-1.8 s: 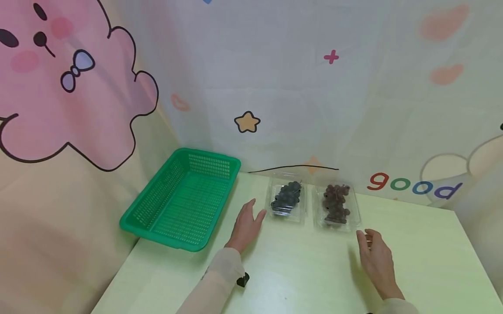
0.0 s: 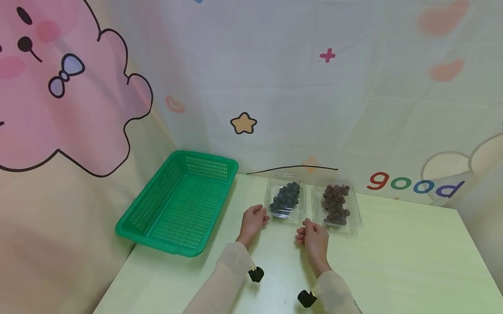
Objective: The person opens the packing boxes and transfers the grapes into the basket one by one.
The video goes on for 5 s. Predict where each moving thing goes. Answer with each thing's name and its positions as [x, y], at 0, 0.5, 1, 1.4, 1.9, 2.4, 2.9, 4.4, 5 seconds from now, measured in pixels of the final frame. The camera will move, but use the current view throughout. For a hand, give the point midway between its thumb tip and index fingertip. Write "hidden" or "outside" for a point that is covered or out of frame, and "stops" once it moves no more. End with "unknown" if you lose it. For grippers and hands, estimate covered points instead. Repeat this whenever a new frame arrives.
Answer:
clear plastic box of dark blue grapes: [285, 200] [285, 200] [285, 201] [284, 205] [284, 208] [283, 213] [284, 219] [283, 240] [282, 249]
left hand: [266, 204] [267, 204] [267, 206] [267, 210] [267, 215] [266, 220] [266, 226] [264, 249] [263, 259]
right hand: [303, 216] [301, 214] [300, 217] [299, 221] [299, 226] [299, 232] [299, 239] [300, 264] [300, 275]

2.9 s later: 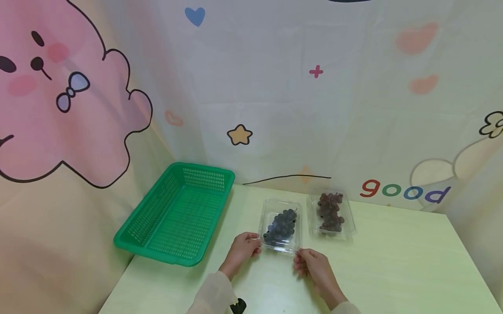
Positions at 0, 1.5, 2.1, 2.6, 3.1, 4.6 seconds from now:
clear plastic box of dark blue grapes: [281, 227] [280, 247] [280, 256] [281, 261] stops
left hand: [263, 233] [262, 257] [261, 267] [261, 272] [260, 275] [264, 289]
right hand: [296, 246] [297, 271] [298, 282] [298, 288] [299, 289] [304, 280]

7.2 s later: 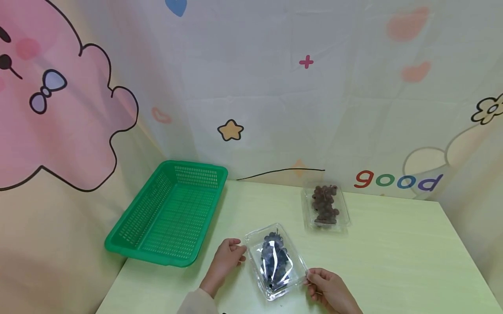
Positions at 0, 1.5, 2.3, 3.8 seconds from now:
left hand: [247, 238] [248, 236] [249, 247] [246, 265]
right hand: [303, 267] [306, 263] [309, 257] [304, 249]

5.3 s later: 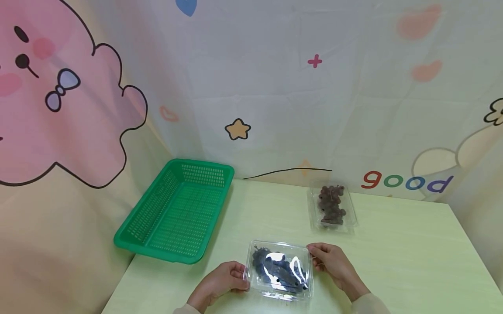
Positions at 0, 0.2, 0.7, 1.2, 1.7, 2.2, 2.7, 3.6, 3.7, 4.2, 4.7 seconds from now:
right hand: [306, 243] [306, 243] [306, 242] [307, 244] [309, 248] [307, 251] [304, 253] [281, 260] [278, 260] [267, 263] [258, 268]

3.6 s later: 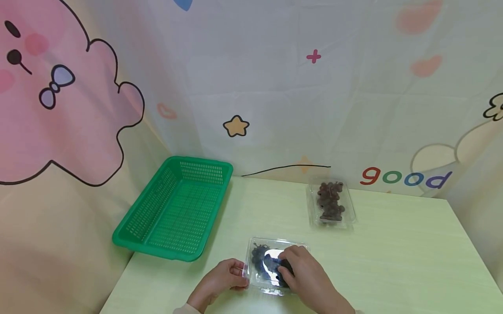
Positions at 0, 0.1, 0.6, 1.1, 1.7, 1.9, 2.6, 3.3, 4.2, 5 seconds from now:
right hand: [280, 257] [277, 257] [266, 260] [257, 266] [247, 268] [246, 269] [246, 270] [248, 266] [248, 271] [251, 272]

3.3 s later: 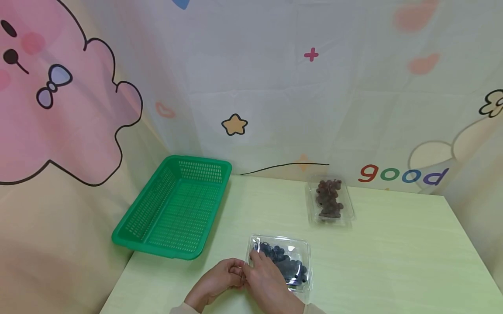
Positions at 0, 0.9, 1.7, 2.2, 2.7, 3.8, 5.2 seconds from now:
right hand: [248, 264] [248, 269] [251, 269] [251, 267] [250, 264] [257, 257] [271, 261]

